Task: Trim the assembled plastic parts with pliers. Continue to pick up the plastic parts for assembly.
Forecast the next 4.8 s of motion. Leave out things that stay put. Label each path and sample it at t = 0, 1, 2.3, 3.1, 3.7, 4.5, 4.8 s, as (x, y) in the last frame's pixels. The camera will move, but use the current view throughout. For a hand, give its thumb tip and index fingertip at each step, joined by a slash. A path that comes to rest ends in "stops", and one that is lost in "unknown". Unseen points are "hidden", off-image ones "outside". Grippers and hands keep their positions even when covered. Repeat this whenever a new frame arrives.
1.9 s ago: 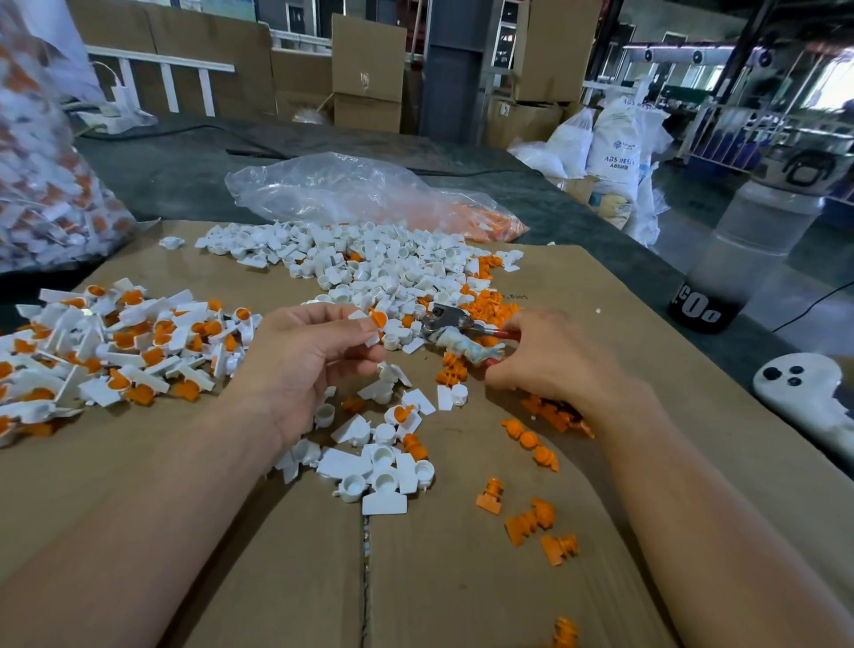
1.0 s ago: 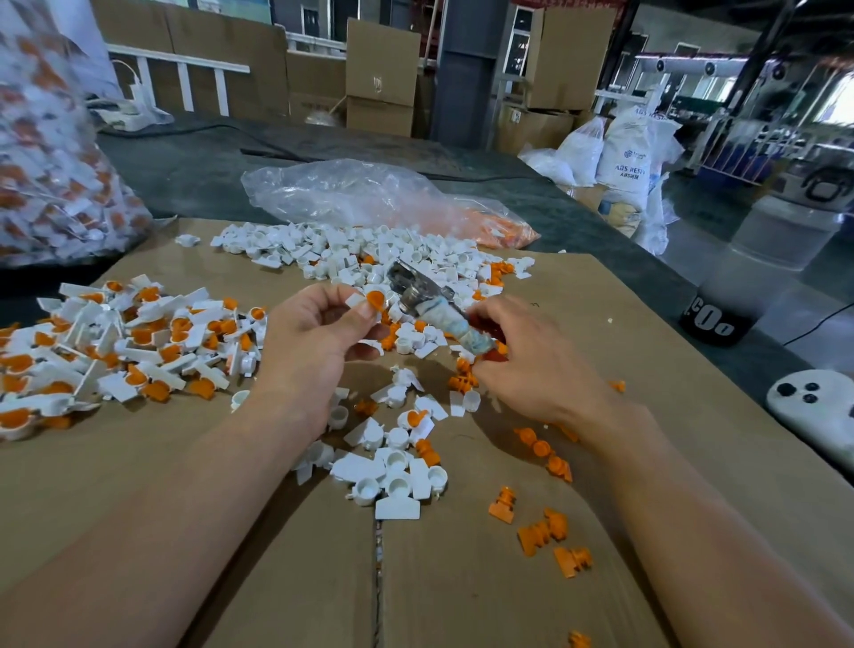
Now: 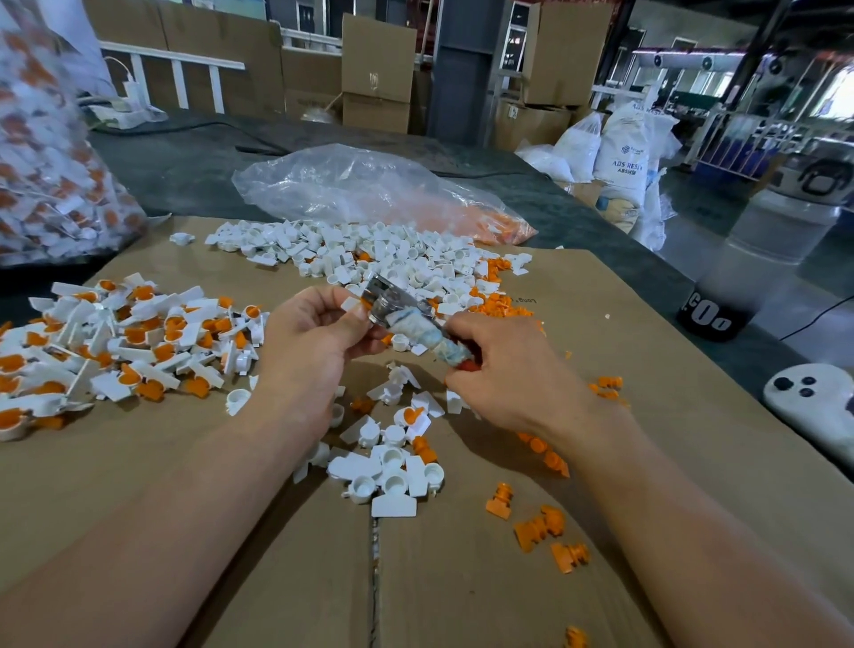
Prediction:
pliers with taped red and black handles: (432, 337) (427, 342) (478, 318) (487, 346) (487, 350) (586, 381) (586, 381)
assembled white and orange plastic part: (358, 306) (353, 311) (264, 275) hidden hidden hidden hidden
left hand: (366, 310)/(368, 307) (362, 319)/(368, 310) (264, 274)/(290, 284) (272, 271)/(283, 272) (346, 349)/(373, 338) (399, 346)/(405, 331) (403, 352)/(413, 329)
right hand: (446, 367)/(445, 359) (439, 364)/(439, 359) (460, 337)/(482, 302) (461, 367)/(499, 332) (452, 374)/(496, 343) (432, 374)/(426, 365) (437, 364)/(427, 353)

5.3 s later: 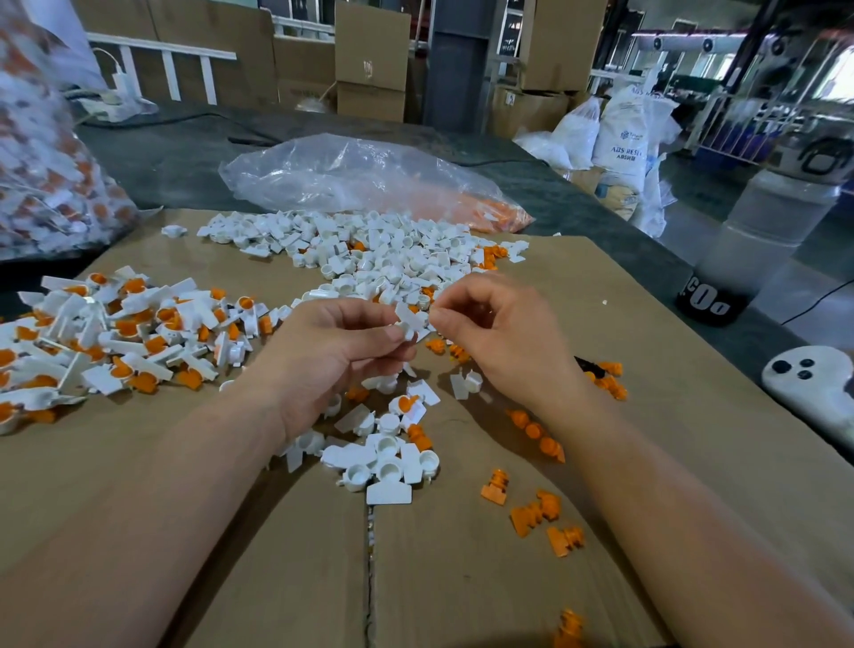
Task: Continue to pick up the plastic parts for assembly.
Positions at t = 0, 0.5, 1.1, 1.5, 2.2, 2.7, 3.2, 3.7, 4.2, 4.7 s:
white plastic part: (408, 322) (406, 319) (402, 323) (400, 323) (396, 318) (396, 319) (397, 331) (397, 329) (392, 329) (390, 325)
orange plastic cap: (429, 350) (415, 325) (412, 329) (412, 329) (407, 326) (408, 325) (408, 339) (409, 337) (404, 336) (402, 330)
left hand: (406, 339)/(409, 326) (409, 340)/(420, 317) (416, 352)/(418, 307) (417, 346)/(410, 306) (402, 328)/(397, 330) (405, 332)/(399, 333) (407, 345)/(402, 343) (411, 349)/(407, 343) (398, 345)/(396, 345) (403, 343)/(398, 342)
right hand: (422, 311)/(426, 316) (413, 321)/(409, 318) (410, 322)/(412, 319) (409, 319)/(397, 322) (387, 343)/(399, 311) (400, 338)/(394, 306) (394, 362)/(408, 311) (398, 358)/(394, 329) (391, 365)/(392, 315) (397, 347)/(388, 308)

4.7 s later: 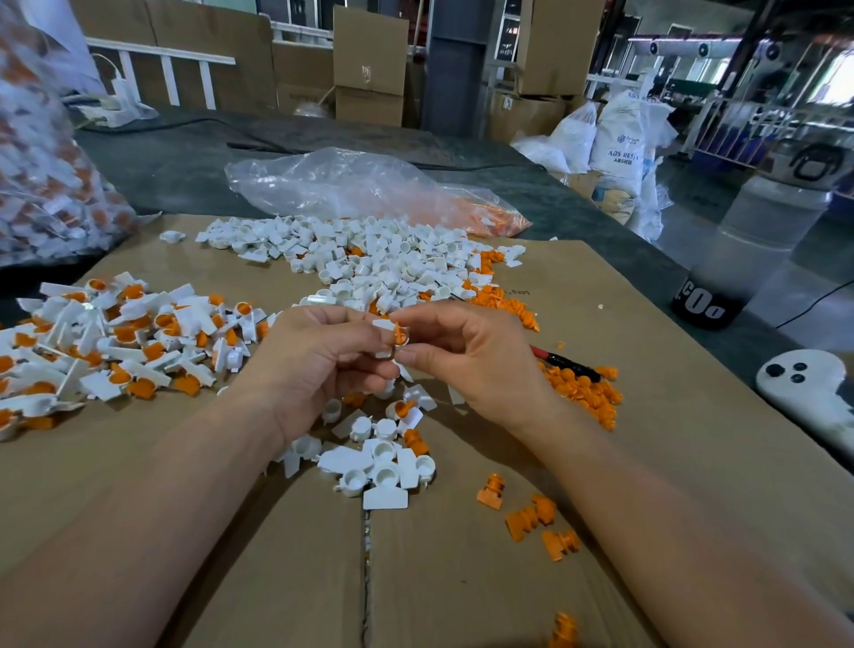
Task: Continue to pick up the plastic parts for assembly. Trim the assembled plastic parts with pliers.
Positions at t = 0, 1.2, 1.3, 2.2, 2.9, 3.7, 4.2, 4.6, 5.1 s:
pliers with taped red and black handles: (552, 358) (552, 358) (552, 358) (482, 333) (440, 308) (431, 324) (417, 327) (438, 319) (467, 325)
white plastic part: (387, 331) (378, 326) (378, 325) (374, 319) (349, 286) (352, 291) (344, 295) (359, 308) (369, 317)
orange plastic cap: (399, 335) (390, 325) (390, 324) (386, 317) (363, 285) (364, 290) (355, 296) (367, 300) (370, 306)
left hand: (400, 349)/(395, 348) (390, 336)/(384, 335) (390, 334)/(384, 335) (389, 326)/(381, 324) (363, 287)/(359, 289) (367, 293)/(360, 293) (359, 296)/(352, 300) (370, 302)/(360, 301) (372, 315)/(374, 300)
right hand: (394, 352)/(385, 314) (475, 297)/(475, 292) (484, 302)/(491, 296) (483, 352)/(504, 346) (457, 345)/(444, 313) (443, 358)/(428, 341) (433, 356)/(442, 357) (446, 353)/(434, 327) (473, 354)/(477, 317)

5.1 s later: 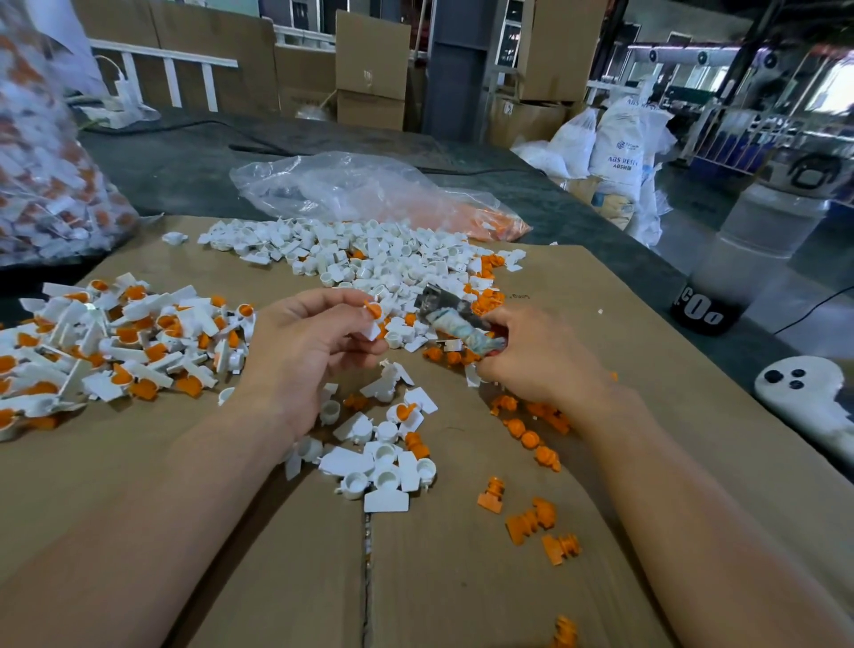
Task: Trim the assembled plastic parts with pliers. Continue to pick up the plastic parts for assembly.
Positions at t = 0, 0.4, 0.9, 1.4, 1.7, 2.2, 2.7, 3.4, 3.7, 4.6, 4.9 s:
pliers with taped red and black handles: (468, 330) (475, 344) (477, 346) (476, 347) (475, 346) (555, 363) stops
white plastic part: (371, 321) (323, 288) hidden hidden hidden hidden hidden hidden hidden hidden hidden
orange plastic cap: (372, 310) (312, 280) hidden hidden hidden hidden hidden hidden hidden hidden hidden
white plastic part: hidden hidden hidden hidden (390, 377) (397, 352) (394, 335) (393, 334) (399, 336) (393, 346) (397, 358)
orange plastic cap: hidden hidden hidden (433, 355) (433, 355) (430, 352) (422, 334) (416, 342) (414, 340) (403, 350) (406, 361)
left hand: (373, 319)/(376, 304) (321, 288)/(315, 279) (215, 282)/(217, 276) (401, 373)/(401, 357) (395, 381)/(397, 364) (402, 352)/(398, 348) (390, 352)/(412, 313) (410, 363)/(402, 314) (411, 365)/(412, 314) (405, 360)/(419, 321) (398, 367)/(412, 331)
right hand: (473, 358)/(478, 322) (450, 369)/(482, 316) (450, 370)/(484, 321) (444, 373)/(484, 328) (442, 369)/(483, 326) (432, 347)/(412, 327) (409, 338)/(415, 326) (405, 355)/(396, 329) (411, 347)/(410, 331) (410, 350)/(395, 335) (406, 360)/(396, 354)

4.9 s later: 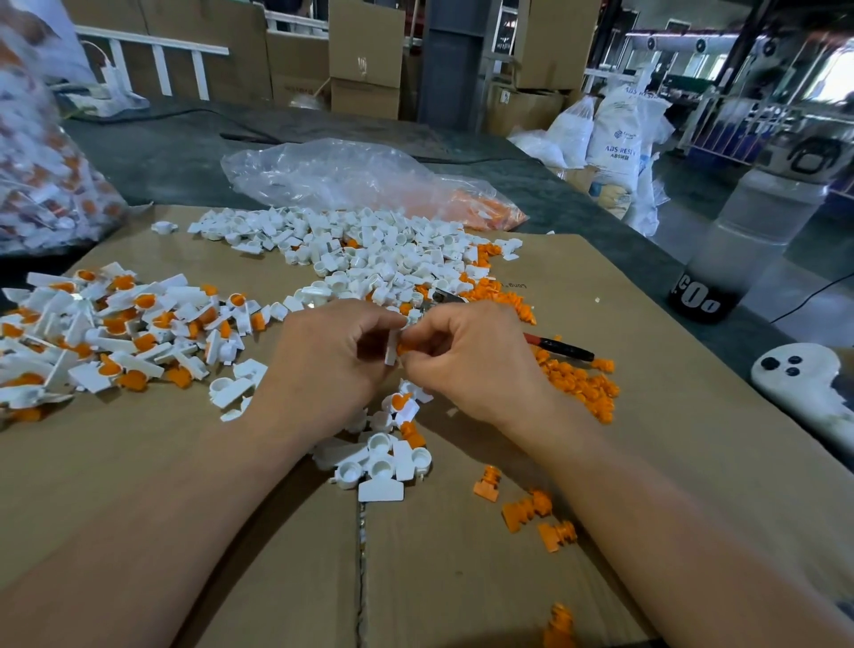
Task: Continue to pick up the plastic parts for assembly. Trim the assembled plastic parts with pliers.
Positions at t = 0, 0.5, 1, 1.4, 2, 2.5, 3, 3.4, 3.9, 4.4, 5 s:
pliers with taped red and black handles: (542, 342) (542, 342) (542, 342) (542, 342) (542, 342) (542, 342) (542, 342) (468, 335) (471, 336) (476, 279) (421, 310)
white plastic part: (391, 346) (399, 333) (403, 322) (387, 319) (382, 327) (383, 330) (386, 331) (383, 327) (382, 324) (361, 302) (340, 279)
orange plastic cap: (400, 349) (415, 325) (418, 327) (401, 328) (397, 332) (398, 332) (398, 334) (394, 328) (394, 326) (375, 299) (354, 277)
left hand: (393, 355)/(406, 318) (432, 338)/(421, 302) (420, 337)/(418, 318) (398, 335)/(396, 332) (398, 348)/(390, 340) (400, 349)/(391, 342) (397, 341)/(390, 340) (394, 335)/(386, 332) (394, 331)/(386, 327) (377, 304)/(366, 300) (359, 281)/(348, 281)
right hand: (400, 348)/(390, 342) (400, 346)/(394, 319) (412, 354)/(409, 319) (388, 359)/(392, 311) (395, 355)/(386, 297) (391, 341)/(383, 290) (428, 312)/(427, 283) (464, 350)/(493, 298) (469, 366)/(494, 339) (496, 316)/(482, 285) (436, 347)/(427, 312)

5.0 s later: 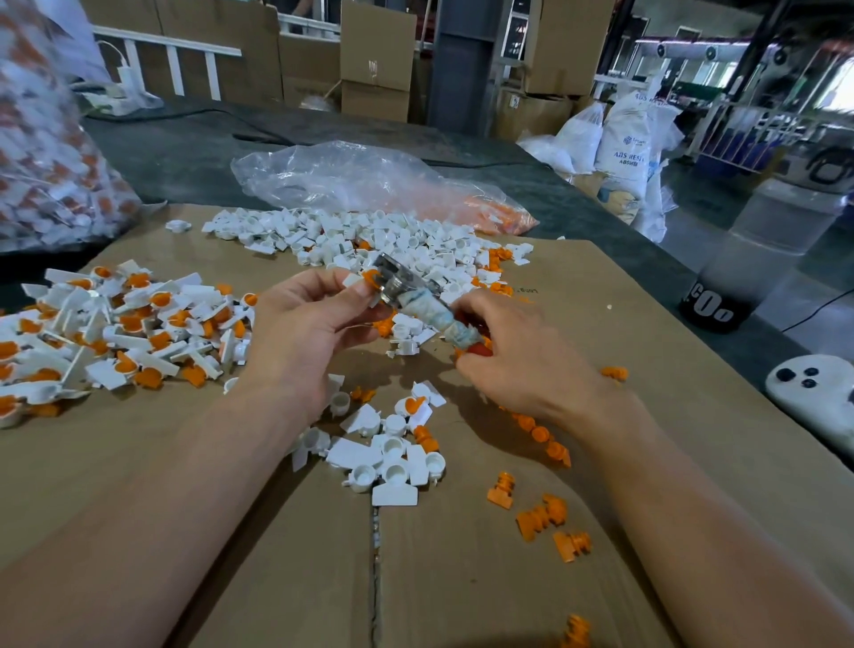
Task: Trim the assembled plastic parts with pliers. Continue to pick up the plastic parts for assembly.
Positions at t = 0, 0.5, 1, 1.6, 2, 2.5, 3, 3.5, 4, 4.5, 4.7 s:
pliers with taped red and black handles: (439, 314) (436, 320) (428, 322) (454, 306) (491, 316) (500, 325) (489, 335) (491, 339) (580, 365) stops
orange plastic cap: (371, 279) (370, 289) (364, 290) (363, 296) hidden hidden hidden hidden hidden hidden hidden
orange plastic cap: hidden hidden hidden hidden (459, 353) (459, 353) (459, 353) (459, 353) (452, 342) (452, 318) hidden
left hand: (374, 283)/(364, 283) (372, 291)/(368, 290) (365, 299)/(359, 297) (355, 295)/(361, 271) (261, 313)/(282, 290) (363, 329)/(379, 313) (389, 353)/(424, 343) (390, 336)/(399, 316) (382, 335)/(400, 321) (398, 322)/(414, 308) (418, 347)/(419, 328)
right hand: (450, 351)/(440, 315) (451, 357)/(441, 344) (443, 356)/(439, 349) (460, 343)/(459, 325) (473, 343)/(497, 295) (475, 350)/(509, 309) (456, 353)/(495, 312) (454, 348)/(495, 322) (442, 336)/(431, 315) (440, 317)/(439, 307) (427, 319)/(423, 315)

